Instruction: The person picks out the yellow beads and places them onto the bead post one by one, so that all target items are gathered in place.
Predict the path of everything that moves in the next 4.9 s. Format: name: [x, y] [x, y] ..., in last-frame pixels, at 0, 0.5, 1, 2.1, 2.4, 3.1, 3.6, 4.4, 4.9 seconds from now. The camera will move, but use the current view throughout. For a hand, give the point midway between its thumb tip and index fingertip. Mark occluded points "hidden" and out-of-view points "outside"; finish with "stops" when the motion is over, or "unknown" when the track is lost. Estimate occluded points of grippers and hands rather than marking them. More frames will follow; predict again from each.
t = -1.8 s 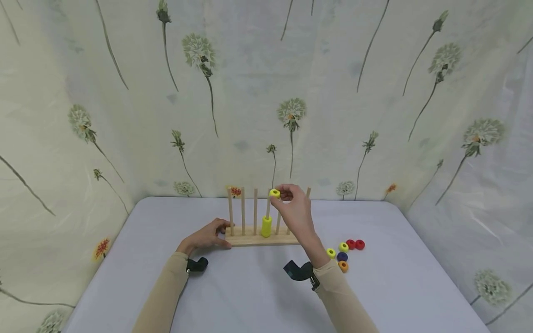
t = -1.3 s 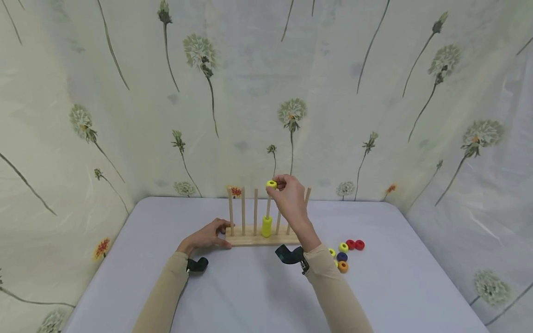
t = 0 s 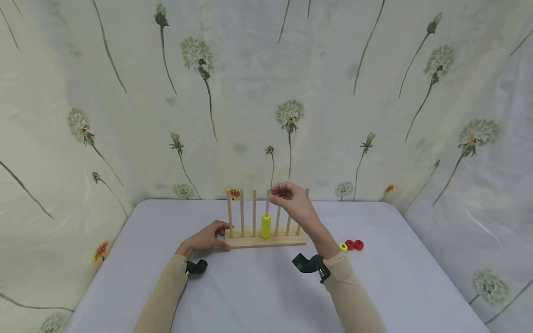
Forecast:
yellow bead: [343, 247] [343, 247] [343, 247] [343, 247] [343, 247] [333, 240] [304, 243] [277, 202] [273, 188]
right hand: [281, 193] [315, 225] [351, 243] [351, 244] [350, 244] [339, 237] [313, 240] [286, 202] [282, 187]

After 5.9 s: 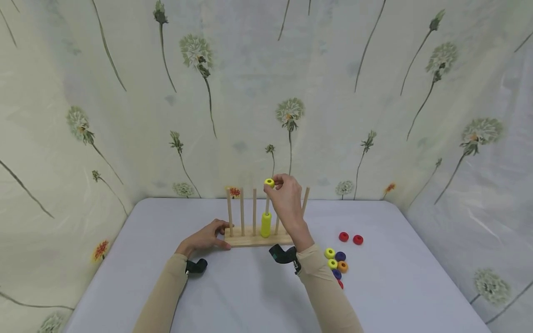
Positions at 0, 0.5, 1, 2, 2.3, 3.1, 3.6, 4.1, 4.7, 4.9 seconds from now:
yellow bead: [269, 182] [268, 185] [267, 212] stops
yellow bead: [330, 253] [330, 253] [330, 253] [330, 253] [330, 253] [330, 250] [324, 243] [310, 235] [287, 206] [279, 191]
right hand: [279, 182] [278, 185] [278, 185] [324, 241] [335, 245] [336, 247] [330, 241] [316, 233] [295, 205] [287, 192]

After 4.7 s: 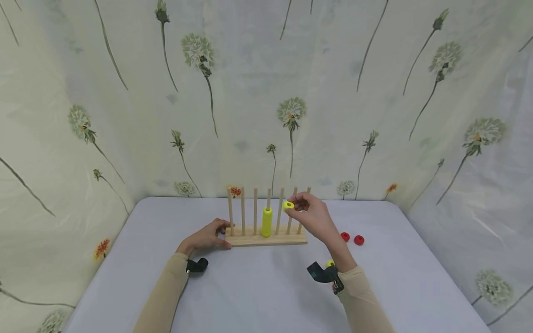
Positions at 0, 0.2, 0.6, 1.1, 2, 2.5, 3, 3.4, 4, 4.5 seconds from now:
yellow bead: [288, 205] [280, 191] [273, 184] [270, 183] [268, 206] stops
right hand: [297, 205] [288, 192] [282, 184] [279, 182] [284, 186] [308, 227] [333, 251] [337, 258] stops

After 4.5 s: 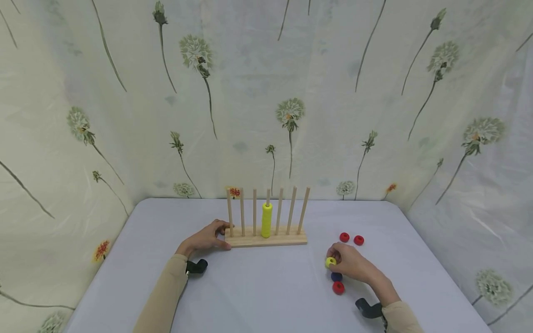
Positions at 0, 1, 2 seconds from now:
yellow bead: [331, 263] [303, 236] hidden
right hand: [336, 259] [309, 233] unknown

